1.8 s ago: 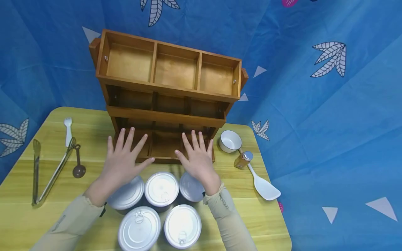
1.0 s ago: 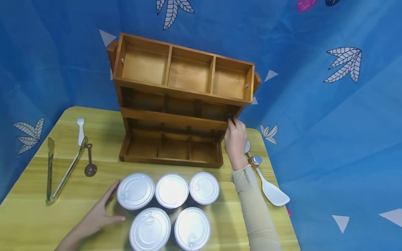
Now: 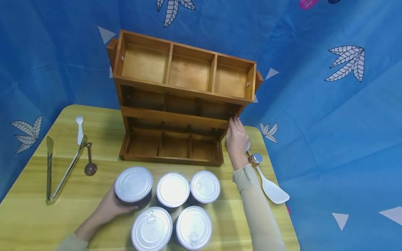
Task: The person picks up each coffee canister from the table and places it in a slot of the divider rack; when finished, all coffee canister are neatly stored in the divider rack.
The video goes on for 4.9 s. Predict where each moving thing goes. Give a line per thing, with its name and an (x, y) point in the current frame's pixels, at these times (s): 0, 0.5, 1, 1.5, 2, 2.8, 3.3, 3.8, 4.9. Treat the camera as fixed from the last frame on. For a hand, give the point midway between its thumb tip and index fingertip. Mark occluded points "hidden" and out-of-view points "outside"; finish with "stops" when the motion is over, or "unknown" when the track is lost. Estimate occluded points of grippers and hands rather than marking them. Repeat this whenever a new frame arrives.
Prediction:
dark brown coffee canister: (134, 188) (137, 149) (143, 135) (148, 135) stops
brown coffee canister with printed label: (173, 192) (173, 192) (173, 192) (173, 192) (173, 192) (173, 192) (174, 190) (172, 158) (181, 138)
left hand: (135, 189) (138, 148) (145, 134) (146, 137) (141, 151) (170, 193) (173, 190) (172, 161) (179, 142)

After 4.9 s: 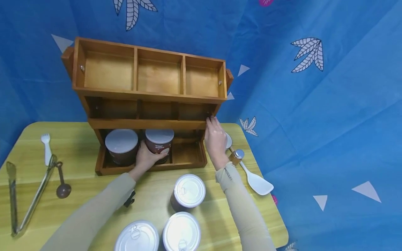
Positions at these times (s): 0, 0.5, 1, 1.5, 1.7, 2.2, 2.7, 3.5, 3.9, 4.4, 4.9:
reddish-brown coffee canister: (188, 193) (188, 193) (188, 193) (188, 193) (189, 193) (189, 193) (188, 167) (193, 144) (192, 144) (194, 144) (192, 146)
left hand: (159, 146) (159, 148) (149, 165) (179, 189) (185, 193) (189, 194) (187, 169) (191, 147) (191, 145) (191, 148) (190, 154)

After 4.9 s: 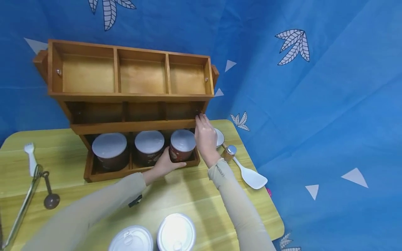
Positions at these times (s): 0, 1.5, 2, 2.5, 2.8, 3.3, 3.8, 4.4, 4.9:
large blue coffee canister: (131, 243) outside outside (132, 249) (117, 226) (53, 128) (47, 70) (77, 74) (75, 79)
left hand: (181, 153) outside unknown

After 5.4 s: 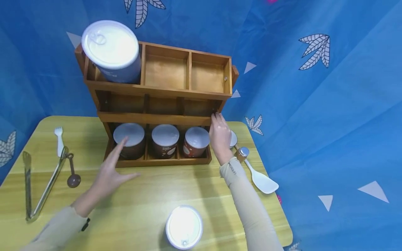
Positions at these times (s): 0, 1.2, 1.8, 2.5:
blue coffee canister with white lid: (184, 228) (184, 228) (162, 153) (170, 54)
left hand: (138, 155) (184, 226) (165, 154) (172, 60)

